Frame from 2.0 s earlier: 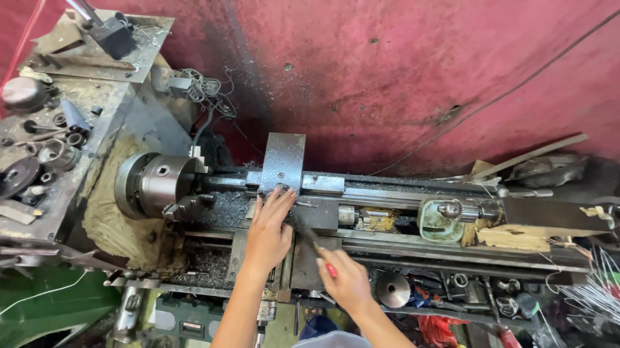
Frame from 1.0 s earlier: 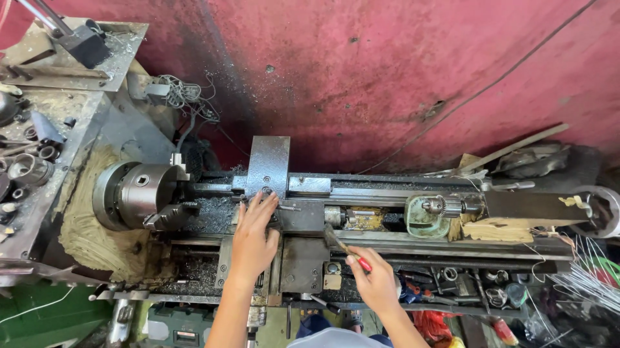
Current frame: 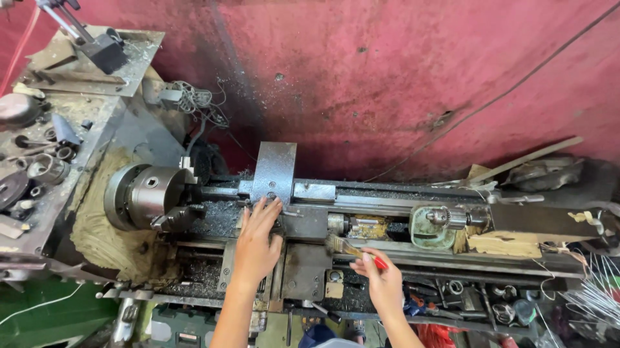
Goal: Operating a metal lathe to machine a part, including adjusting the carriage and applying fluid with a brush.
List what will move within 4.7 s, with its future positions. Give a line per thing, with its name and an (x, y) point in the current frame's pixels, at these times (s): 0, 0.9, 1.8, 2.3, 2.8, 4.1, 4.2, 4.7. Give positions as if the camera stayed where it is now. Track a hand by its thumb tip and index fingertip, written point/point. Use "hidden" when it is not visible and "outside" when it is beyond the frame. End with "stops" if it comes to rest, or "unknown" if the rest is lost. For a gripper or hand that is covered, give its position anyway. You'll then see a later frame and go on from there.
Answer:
red-handled paintbrush: (356, 253) (328, 242) (331, 226) (309, 221) (308, 209) (309, 220) (319, 216) (311, 216)
right hand: (364, 255)/(359, 249) (329, 256)/(327, 245) (336, 227)/(333, 225) (314, 224)/(311, 220) (318, 209)/(314, 206) (315, 215)/(313, 218) (322, 208)/(320, 209) (312, 210)/(311, 213)

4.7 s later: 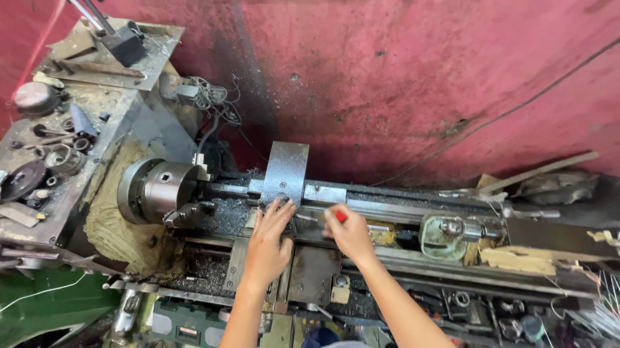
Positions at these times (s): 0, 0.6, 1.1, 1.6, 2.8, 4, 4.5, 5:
red-handled paintbrush: (324, 220) (335, 210) (377, 240) (377, 249) (393, 255) (392, 245) (349, 221) (356, 232)
left hand: (284, 242)/(297, 210) (284, 241)/(297, 211) (299, 234)/(242, 221) (298, 231)/(248, 211) (332, 218)/(321, 229) (331, 217)/(318, 227) (261, 256)/(253, 245) (249, 315)/(238, 317)
right hand: (326, 215)/(324, 217) (343, 206)/(341, 207) (387, 240)/(384, 238) (386, 248)/(382, 246) (408, 257)/(403, 255) (405, 249)/(400, 245) (357, 219)/(355, 220) (365, 231)/(363, 229)

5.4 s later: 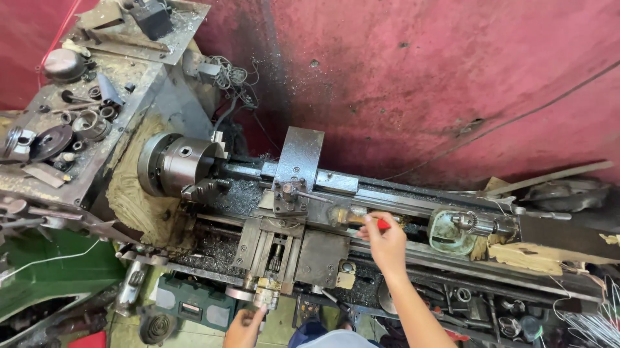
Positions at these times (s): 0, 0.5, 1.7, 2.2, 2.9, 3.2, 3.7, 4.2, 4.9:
red-handled paintbrush: (358, 219) (404, 241) (452, 252) (451, 259) stops
left hand: (266, 302)/(258, 319) (276, 319)/(259, 330) (266, 331)/(249, 323) (274, 322)/(266, 328) stops
right hand: (366, 218)/(364, 218) (415, 243)/(414, 240) (450, 260)/(457, 270) (453, 270)/(479, 270) (456, 232)/(474, 210) (466, 235)/(472, 212) (469, 238)/(476, 206) (472, 234)/(476, 207) (475, 240)/(482, 216)

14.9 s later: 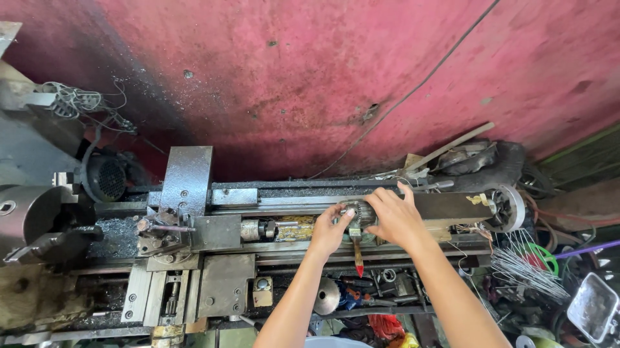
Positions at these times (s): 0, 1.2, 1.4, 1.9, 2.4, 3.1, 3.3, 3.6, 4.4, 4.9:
red-handled paintbrush: (357, 251) (357, 250) (355, 250) (387, 268) (389, 237) (376, 247) (364, 265) (368, 269) (382, 260) (383, 193)
left hand: (354, 213)/(347, 208) (351, 210)/(346, 206) (352, 209)/(347, 207) (260, 265)/(256, 249) (199, 240)/(183, 222) (198, 238)/(183, 221) (197, 237)/(183, 221) (194, 234)/(184, 221) (186, 233)/(182, 221) (188, 232)/(182, 221)
right hand: (368, 230)/(365, 200) (360, 271)/(354, 250) (358, 265)/(349, 246) (390, 278)/(392, 266) (386, 254)/(392, 244) (370, 260)/(373, 250) (363, 276)/(365, 264) (362, 274)/(363, 263) (377, 268)/(381, 258) (394, 182)/(392, 187)

